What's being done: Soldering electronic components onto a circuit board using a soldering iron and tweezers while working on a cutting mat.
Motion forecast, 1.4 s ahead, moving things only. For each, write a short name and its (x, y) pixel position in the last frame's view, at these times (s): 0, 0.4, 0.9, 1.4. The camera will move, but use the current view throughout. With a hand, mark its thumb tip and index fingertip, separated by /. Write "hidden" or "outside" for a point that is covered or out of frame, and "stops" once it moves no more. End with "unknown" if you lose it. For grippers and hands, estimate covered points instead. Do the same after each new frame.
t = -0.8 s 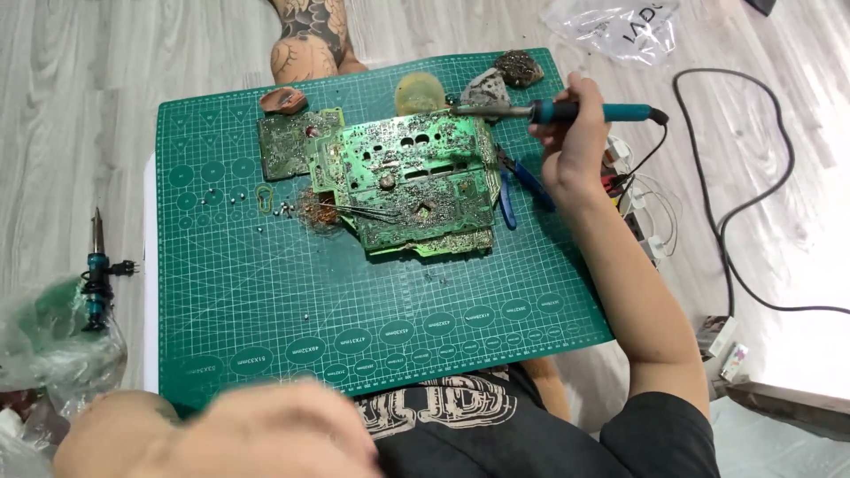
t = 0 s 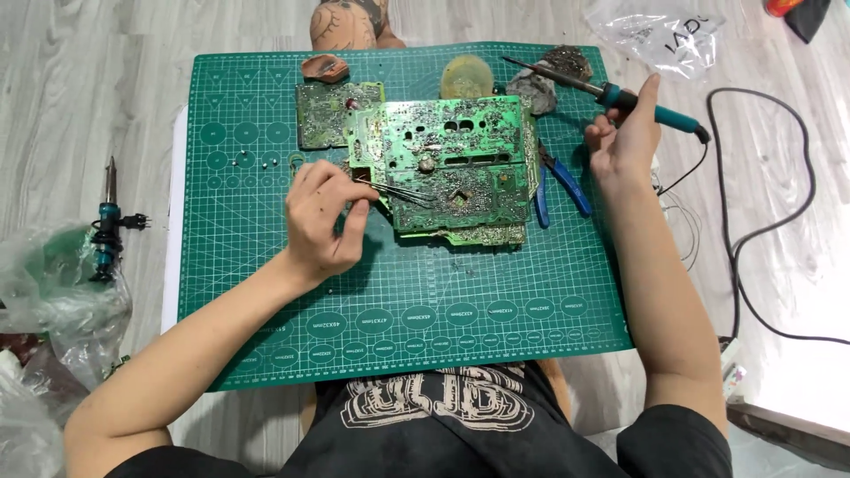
teal and black soldering iron: (610, 94) (588, 99) (571, 102) (576, 105)
left hand: (366, 199)/(373, 198) (376, 206)/(389, 206) (373, 202)/(388, 205) (369, 199)/(377, 196)
right hand: (662, 79)/(624, 92) (624, 95)/(611, 108) (602, 115)/(582, 122) (709, 198)/(697, 203)

